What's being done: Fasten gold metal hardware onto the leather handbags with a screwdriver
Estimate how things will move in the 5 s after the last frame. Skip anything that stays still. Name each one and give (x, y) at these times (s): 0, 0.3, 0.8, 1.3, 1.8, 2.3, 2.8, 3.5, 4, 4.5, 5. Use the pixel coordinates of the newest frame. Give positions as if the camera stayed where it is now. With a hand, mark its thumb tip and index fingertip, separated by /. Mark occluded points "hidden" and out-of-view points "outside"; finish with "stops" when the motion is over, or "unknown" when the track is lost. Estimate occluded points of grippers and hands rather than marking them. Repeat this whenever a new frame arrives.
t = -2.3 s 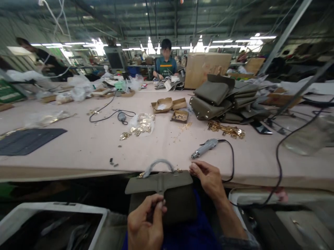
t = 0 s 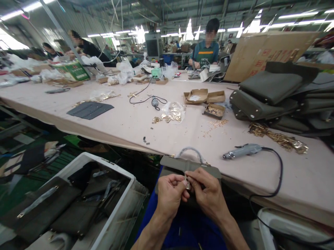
olive leather handbag with wrapped handle: (188, 183) (190, 185) (189, 212) (188, 215) (190, 217) (190, 217) (192, 215) (196, 213) (192, 220) (189, 221) (178, 199)
gold clasp plate: (187, 184) (189, 182) (188, 180) (190, 182) (190, 180) (189, 181) (190, 178) (194, 176) (191, 179) (187, 182) (178, 176)
left hand: (190, 180)/(187, 180) (192, 179)/(191, 180) (188, 177)/(191, 181) (187, 181)/(192, 189) (189, 177)/(192, 185) (188, 179)/(192, 187) (187, 177)/(193, 180) (200, 181)/(199, 179) (192, 182)/(191, 180) (189, 181)/(191, 182) (178, 176)/(180, 182)
right hand: (192, 178)/(185, 176) (195, 180)/(187, 184) (190, 181)/(192, 194) (192, 183)/(194, 193) (192, 178)/(196, 191) (192, 179)/(197, 192) (193, 177)/(191, 180) (197, 174)/(196, 178) (187, 175)/(189, 181) (187, 172)/(188, 179) (169, 149)/(176, 156)

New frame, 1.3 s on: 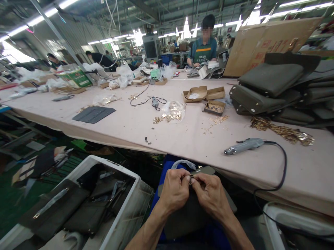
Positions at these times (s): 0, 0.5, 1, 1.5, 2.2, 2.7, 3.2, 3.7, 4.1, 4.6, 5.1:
olive leather handbag with wrapped handle: (189, 210) (191, 211) (191, 212) (193, 210) (197, 207) (194, 214) (191, 215) (180, 195) (173, 188) (175, 184) (183, 190)
gold clasp plate: (190, 178) (190, 176) (189, 177) (190, 175) (194, 172) (191, 175) (188, 178) (179, 173) (179, 173) (179, 170) (180, 169)
left hand: (188, 177)/(193, 184) (189, 174)/(192, 181) (189, 175)/(193, 183) (188, 174)/(193, 176) (200, 177)/(199, 175) (192, 178)/(192, 177) (190, 177)/(192, 178) (178, 173)/(181, 179) (178, 172)/(181, 179) (178, 169)/(181, 175) (180, 169)/(183, 175)
right hand: (192, 179)/(194, 189) (192, 175)/(197, 187) (193, 175)/(198, 187) (193, 173)/(191, 176) (197, 170)/(196, 174) (188, 171)/(190, 177) (187, 168)/(188, 176) (168, 147)/(176, 154) (156, 122)/(159, 120) (159, 118)/(159, 118) unknown

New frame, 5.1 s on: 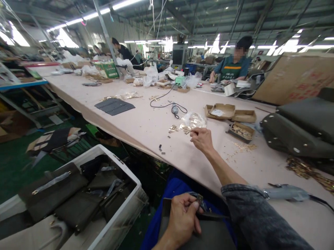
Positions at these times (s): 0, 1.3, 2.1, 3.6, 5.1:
olive leather handbag with wrapped handle: (201, 233) outside outside outside outside
gold clasp plate: (199, 200) (207, 204) hidden hidden hidden
left hand: (200, 200)/(201, 209) (211, 207)/(210, 208) (210, 209)/(212, 206) (212, 211)/(213, 210) (205, 210)/(205, 197)

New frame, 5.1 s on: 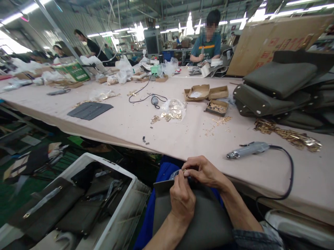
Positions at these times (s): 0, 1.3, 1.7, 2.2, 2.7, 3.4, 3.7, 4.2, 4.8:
olive leather handbag with wrapped handle: (194, 217) (189, 216) (187, 216) (185, 224) (179, 205) (183, 199) (185, 192) stops
gold backing plate: hidden (180, 176) (181, 171) (179, 173) (178, 172) (180, 169) stops
grey corded electric screwdriver: (248, 150) (248, 150) (248, 150) (246, 149) (247, 142) (249, 131) (233, 125) (229, 130) (230, 131)
left hand: (185, 179)/(184, 169) (186, 176)/(187, 179) (183, 172)/(186, 180) (181, 173)/(185, 181) (180, 172)/(183, 181) (182, 171)/(185, 180) (183, 170)/(185, 178) stops
right hand: (184, 172)/(183, 173) (180, 172)/(178, 175) (209, 157)/(208, 156) (231, 145)/(251, 148) unknown

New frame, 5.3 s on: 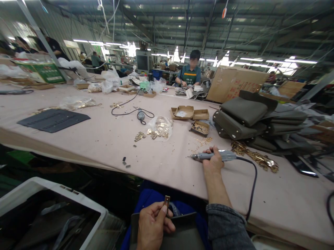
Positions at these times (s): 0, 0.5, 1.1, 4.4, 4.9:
olive leather handbag with wrapped handle: (172, 236) (172, 249) outside (178, 224) (177, 225)
grey corded electric screwdriver: (215, 156) (219, 160) (202, 189) hidden (227, 157)
left hand: (170, 202)/(171, 211) (170, 201)/(172, 211) (171, 202)/(173, 214) (174, 202)/(173, 205) (174, 203)/(173, 205)
right hand: (216, 144)/(216, 149) (217, 148)/(219, 152) (188, 177)/(192, 177) unknown

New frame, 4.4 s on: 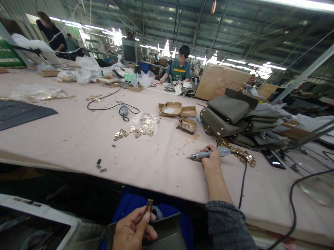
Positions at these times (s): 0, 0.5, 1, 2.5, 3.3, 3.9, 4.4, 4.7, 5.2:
olive leather handbag with wrapped handle: (157, 236) (156, 237) (154, 240) (155, 244) (154, 243) (156, 240) (156, 238) (156, 240) (155, 241)

